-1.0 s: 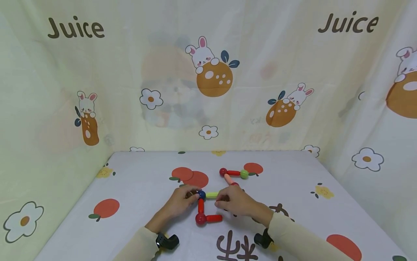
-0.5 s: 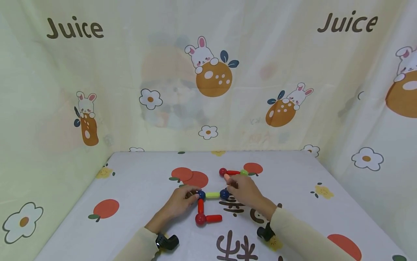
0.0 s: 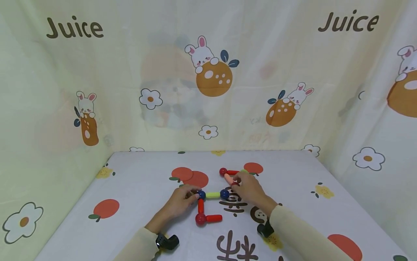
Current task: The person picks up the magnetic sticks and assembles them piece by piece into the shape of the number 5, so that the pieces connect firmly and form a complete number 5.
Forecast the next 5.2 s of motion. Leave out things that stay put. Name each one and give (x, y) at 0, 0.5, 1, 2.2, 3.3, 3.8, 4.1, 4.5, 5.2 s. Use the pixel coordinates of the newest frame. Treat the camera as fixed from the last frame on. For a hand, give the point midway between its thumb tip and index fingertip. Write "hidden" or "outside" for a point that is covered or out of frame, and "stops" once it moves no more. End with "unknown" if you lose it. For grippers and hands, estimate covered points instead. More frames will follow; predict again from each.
red magnetic ball: (235, 186) (235, 184) hidden hidden (231, 200) (227, 209) stops
left hand: (207, 190) (207, 189) (206, 190) (215, 216) (216, 213) (217, 213) (216, 212) (214, 209) (213, 209)
right hand: (238, 181) (236, 185) (238, 184) (240, 184) (233, 199) (229, 209) (229, 210) (229, 210) (239, 192)

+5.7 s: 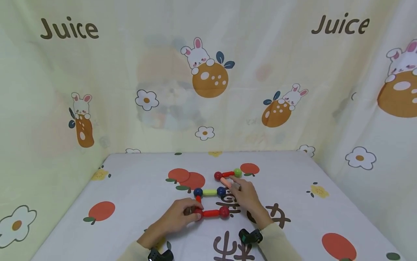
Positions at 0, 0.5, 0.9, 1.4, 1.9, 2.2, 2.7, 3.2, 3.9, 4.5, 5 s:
pink magnetic stick: (226, 183) (226, 182) (226, 182) (237, 182) (245, 186) (245, 184) (246, 184) (248, 185) (255, 182) (255, 181) (245, 182)
red magnetic ball: (218, 176) (218, 176) (218, 176) (227, 185) (241, 197) (242, 195) (244, 196) (246, 198) (252, 192) (237, 244) (237, 244)
red magnetic stick: (228, 174) (228, 174) (228, 174) (235, 178) hidden hidden hidden (241, 191) stops
green magnetic ball: (238, 173) (238, 173) (238, 173) (240, 173) (243, 178) (245, 183) stops
right hand: (235, 180) (234, 180) (233, 183) (245, 179) (248, 179) (248, 178) (248, 179) (250, 180) (257, 177) (257, 176) (246, 177)

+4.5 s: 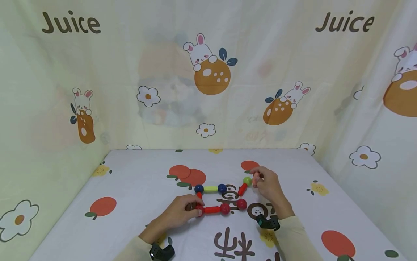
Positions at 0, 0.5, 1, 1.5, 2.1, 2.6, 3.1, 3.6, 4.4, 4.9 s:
pink magnetic stick: (255, 179) (246, 180) (235, 200) (233, 212) (231, 219) (231, 220) (228, 221) stops
red magnetic ball: (241, 204) (241, 204) (241, 204) (241, 204) (241, 204) (241, 204) (241, 204) (241, 204) (238, 240) (237, 241)
right hand: (258, 174) (247, 175) (237, 193) (235, 203) (233, 209) (234, 211) (232, 212) (233, 213) (239, 232) (236, 235)

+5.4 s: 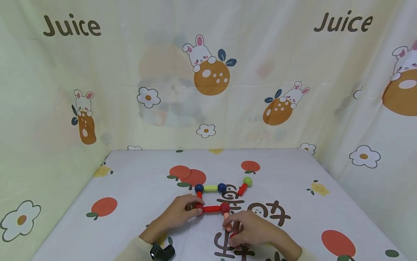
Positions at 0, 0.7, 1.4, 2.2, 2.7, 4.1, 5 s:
right hand: (232, 232) (230, 230) (229, 229) (227, 228) (229, 214) (249, 181) (251, 178)

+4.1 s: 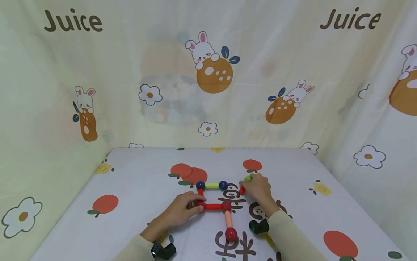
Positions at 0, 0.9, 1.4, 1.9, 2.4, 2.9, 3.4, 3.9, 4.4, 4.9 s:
red magnetic stick: (243, 189) (247, 192) (249, 192) (247, 189) (240, 186) (232, 188) (224, 199) (219, 217) (217, 229) (215, 233)
right hand: (251, 180) (252, 177) (250, 176) (248, 177) (240, 180) (235, 187) (229, 198) (224, 216) (221, 229) (221, 233)

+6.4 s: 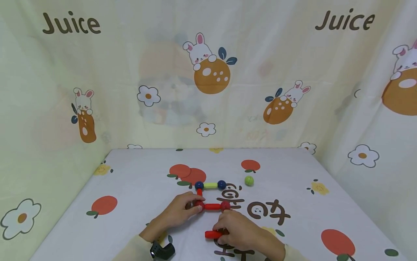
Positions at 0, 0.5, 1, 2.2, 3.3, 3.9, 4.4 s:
green magnetic ball: (249, 181) (249, 181) (249, 181) hidden (247, 183) (244, 182) (233, 181)
right hand: (222, 235) (222, 234) (220, 230) (242, 180) (251, 181) (246, 179) (234, 178)

